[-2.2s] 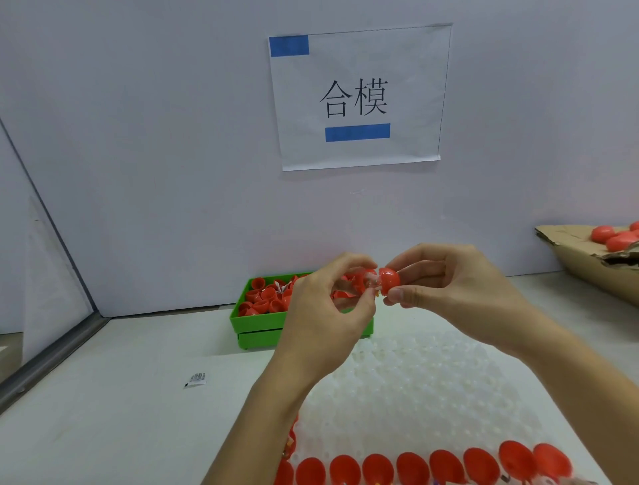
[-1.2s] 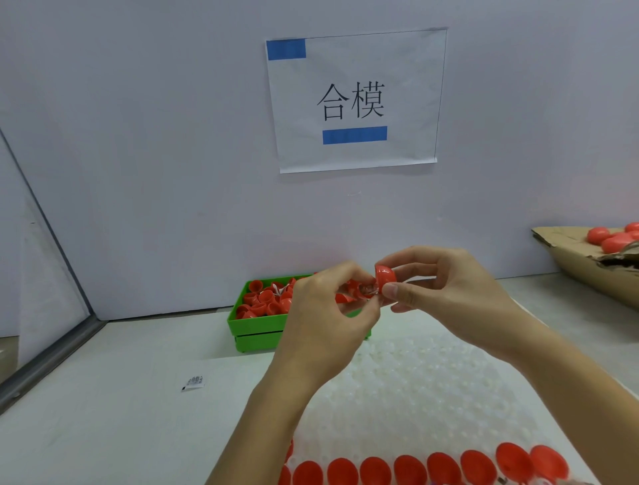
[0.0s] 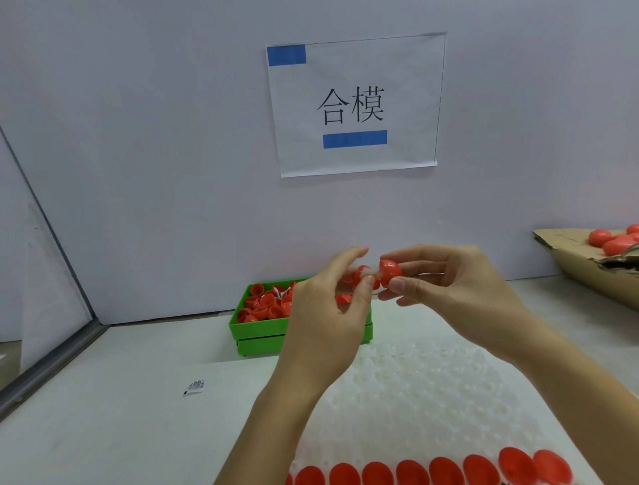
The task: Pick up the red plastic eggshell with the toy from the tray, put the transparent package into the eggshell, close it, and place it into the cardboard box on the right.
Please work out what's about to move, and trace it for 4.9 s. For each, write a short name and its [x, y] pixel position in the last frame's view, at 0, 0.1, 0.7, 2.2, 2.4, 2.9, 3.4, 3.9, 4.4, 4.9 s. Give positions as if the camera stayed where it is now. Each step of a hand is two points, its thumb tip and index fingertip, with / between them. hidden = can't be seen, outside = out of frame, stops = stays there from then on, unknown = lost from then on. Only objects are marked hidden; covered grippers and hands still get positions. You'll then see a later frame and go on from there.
red plastic eggshell with toy packet: [379, 274] [381, 271] [388, 276] [388, 280] [388, 281] [395, 278] [394, 278] [396, 278] [394, 280] [390, 280]
left hand: [374, 273]/[373, 245] [376, 272]/[373, 253] [392, 294]/[385, 269] [408, 308]/[388, 282] [408, 306]/[387, 286] [409, 298]/[396, 289] [396, 287]/[392, 293] [395, 289]/[390, 291] [385, 282]/[386, 289] [394, 281]/[386, 282]
right hand: [390, 283]/[381, 262] [400, 271]/[384, 256] [387, 280]/[376, 255] [378, 289]/[369, 266] [382, 283]/[366, 261] [392, 286]/[375, 262] [399, 277]/[376, 260] [408, 271]/[383, 257] [409, 280]/[384, 261] [396, 288]/[385, 268]

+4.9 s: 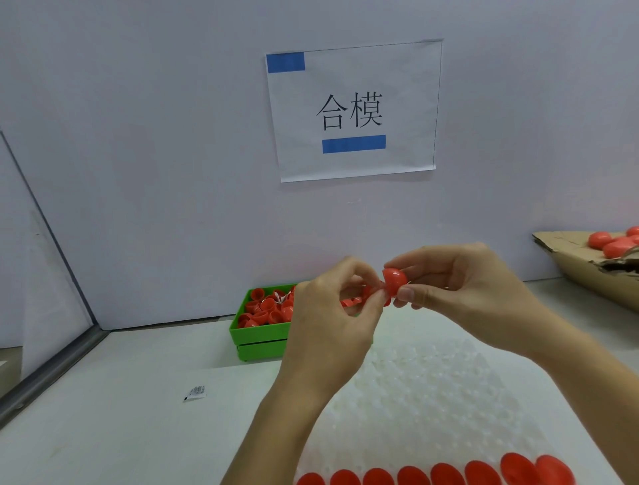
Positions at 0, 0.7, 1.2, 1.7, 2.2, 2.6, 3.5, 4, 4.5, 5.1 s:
red plastic eggshell with toy packet: [389, 285] [389, 275] [384, 278] [386, 275] [381, 277] [380, 279] [383, 278] [389, 270] stops
left hand: [394, 286]/[386, 287] [389, 283]/[372, 246] [392, 288]/[386, 268] [389, 284]/[398, 268] [390, 287]/[384, 261] [391, 291]/[388, 265] [382, 286]/[391, 269] [392, 281]/[392, 252] [395, 284]/[391, 264] [398, 289]/[391, 256]
right hand: [395, 293]/[385, 273] [402, 283]/[388, 260] [402, 284]/[386, 263] [398, 281]/[383, 264] [396, 286]/[383, 265] [397, 289]/[381, 266] [398, 287]/[380, 263] [401, 271]/[388, 253] [400, 276]/[385, 259] [403, 279]/[389, 259]

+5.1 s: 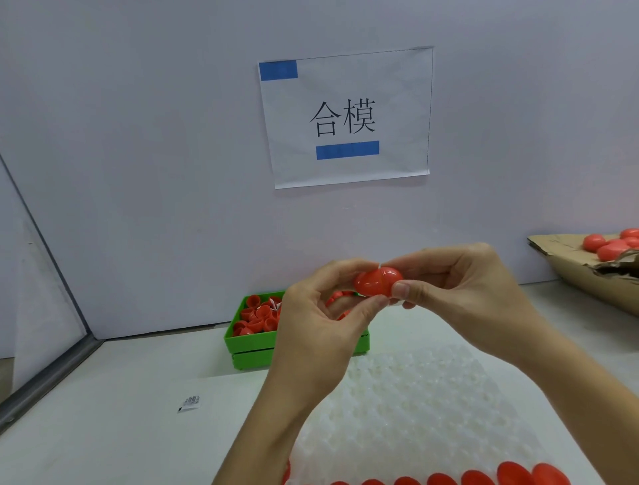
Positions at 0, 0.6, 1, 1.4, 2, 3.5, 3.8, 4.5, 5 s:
red plastic eggshell with toy packet: [378, 282] [374, 284] [374, 289] [372, 294] [376, 298] [371, 285] [372, 284] [378, 287] [373, 292]
left hand: [390, 297]/[382, 264] [382, 297]/[377, 266] [389, 300]/[383, 262] [393, 311]/[383, 276] [399, 316]/[388, 278] [375, 288]/[383, 268] [374, 289]/[380, 265] [368, 278]/[392, 288] [363, 284]/[388, 293]
right hand: [395, 288]/[381, 267] [395, 276]/[375, 276] [388, 285]/[376, 285] [382, 292]/[377, 291] [384, 302]/[384, 297] [380, 291]/[351, 272] [370, 289]/[349, 276] [375, 314]/[354, 265] [369, 305]/[352, 287]

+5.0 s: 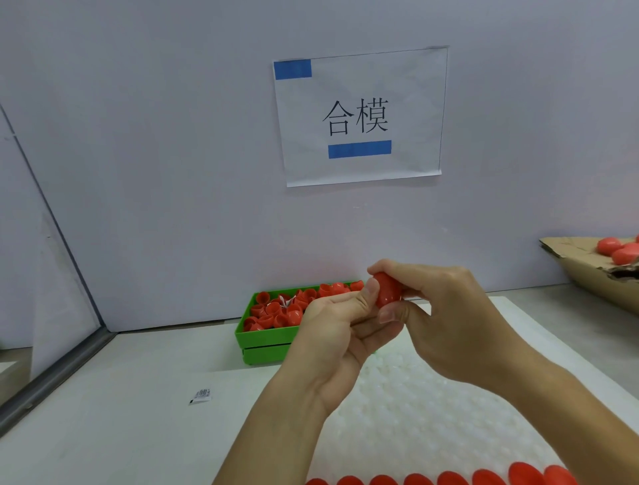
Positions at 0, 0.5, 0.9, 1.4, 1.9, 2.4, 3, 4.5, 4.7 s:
red plastic eggshell with toy packet: [386, 289] [383, 291] [355, 293] [373, 278] [376, 287] [379, 275] [378, 292] [376, 281] [377, 283]
left hand: [378, 282]/[402, 291] [381, 276]/[403, 285] [386, 300]/[365, 280] [391, 284]/[377, 255] [397, 296]/[390, 270] [389, 288]/[376, 253] [385, 301]/[396, 286] [392, 296]/[381, 258] [389, 300]/[384, 260]
right hand: [382, 302]/[366, 284] [369, 311]/[358, 266] [380, 291]/[370, 278] [391, 286]/[387, 272] [382, 281]/[385, 280] [406, 272]/[383, 271] [390, 290]/[389, 290] [392, 287]/[381, 267] [394, 291]/[383, 269]

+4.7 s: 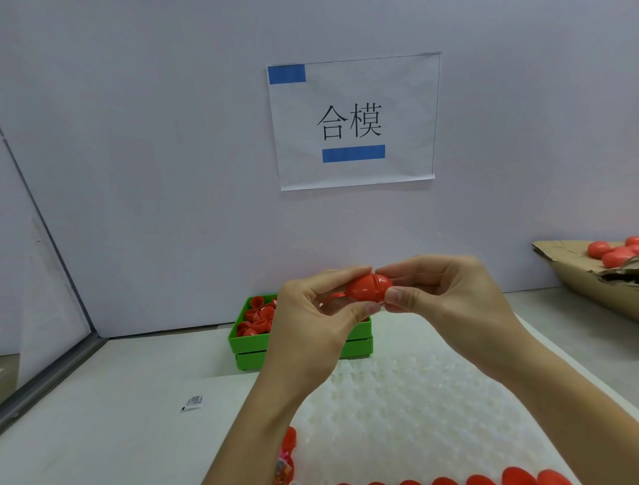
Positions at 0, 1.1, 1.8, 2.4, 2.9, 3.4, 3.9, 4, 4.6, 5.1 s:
red plastic eggshell with toy packet: [369, 288] [373, 298] [372, 296] [379, 284] [386, 279] [363, 281] [376, 278] [376, 280] [375, 300] [403, 302]
left hand: [382, 305]/[377, 264] [379, 310]/[389, 282] [383, 298]/[377, 254] [379, 288]/[390, 267] [374, 267]/[383, 259] [374, 280]/[366, 259] [387, 288]/[375, 256] [391, 290]/[378, 261] [369, 283]/[374, 288] [365, 331]/[362, 330]
right hand: [387, 296]/[375, 274] [381, 303]/[379, 291] [359, 299]/[352, 291] [382, 290]/[362, 276] [389, 293]/[369, 260] [382, 287]/[370, 252] [396, 280]/[383, 264] [391, 279]/[384, 267] [387, 311]/[376, 276] [409, 305]/[397, 298]

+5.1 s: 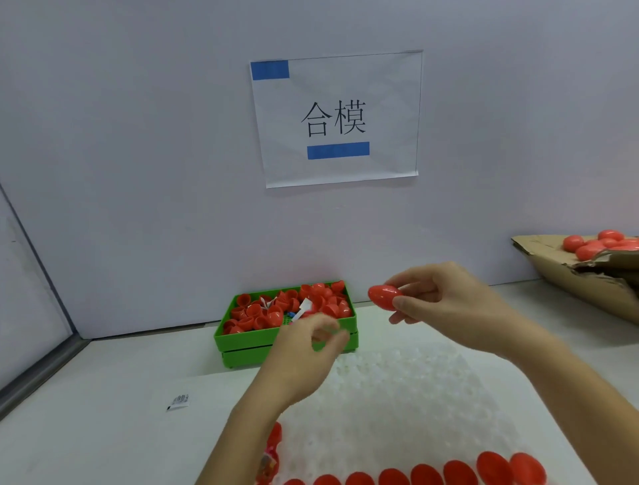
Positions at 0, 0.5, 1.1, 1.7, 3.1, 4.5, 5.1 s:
red plastic eggshell with toy packet: [385, 297] [457, 258] hidden hidden hidden hidden hidden
red plastic eggshell with pink toy packet: [270, 454] [270, 454] [270, 454] [270, 454] [263, 453] [362, 453] [397, 457]
left hand: [349, 326]/[347, 325] [347, 380]/[343, 369] [341, 374]/[342, 363] [316, 346]/[323, 339] [280, 421]/[252, 447] [395, 426]/[385, 416] [397, 452]/[382, 400]
right hand: [391, 300]/[379, 293] [464, 260]/[452, 268] [499, 293]/[480, 280] [485, 339]/[463, 334] [494, 342]/[469, 340] [412, 421]/[385, 385] [419, 413]/[401, 414]

